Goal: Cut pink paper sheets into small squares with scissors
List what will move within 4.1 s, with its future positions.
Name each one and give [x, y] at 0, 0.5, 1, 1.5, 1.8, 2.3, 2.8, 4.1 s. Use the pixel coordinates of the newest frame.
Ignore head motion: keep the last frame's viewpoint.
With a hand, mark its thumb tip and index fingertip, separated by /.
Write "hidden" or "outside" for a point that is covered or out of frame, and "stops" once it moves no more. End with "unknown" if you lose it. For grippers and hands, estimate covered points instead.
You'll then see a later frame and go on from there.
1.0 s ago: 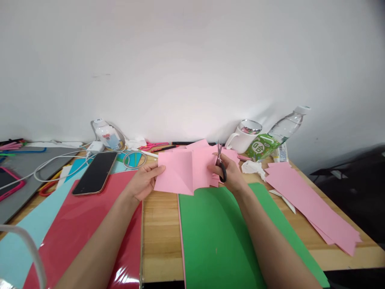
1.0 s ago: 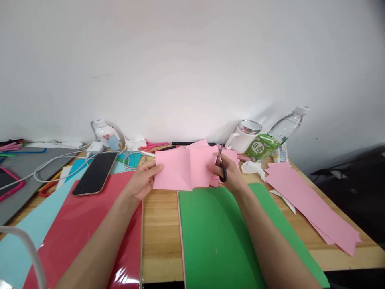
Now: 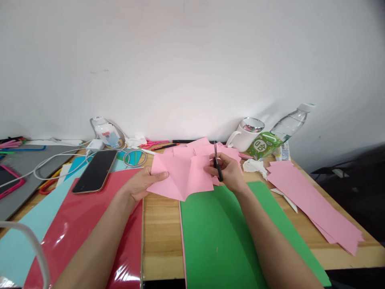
creased pink paper strip: [183, 176] [180, 158] [166, 135] [180, 148] [182, 149] stops
black-handled scissors: [217, 164] [233, 158] [191, 185] stops
left hand: [168, 173]/[172, 169] [162, 162]/[164, 160] [153, 155]/[152, 152] [163, 162]/[165, 158] stops
right hand: [206, 170]/[211, 160] [220, 157]/[224, 150] [181, 197]/[180, 182] [182, 189]/[182, 177] [182, 188]/[182, 178] [182, 190]/[183, 181] stops

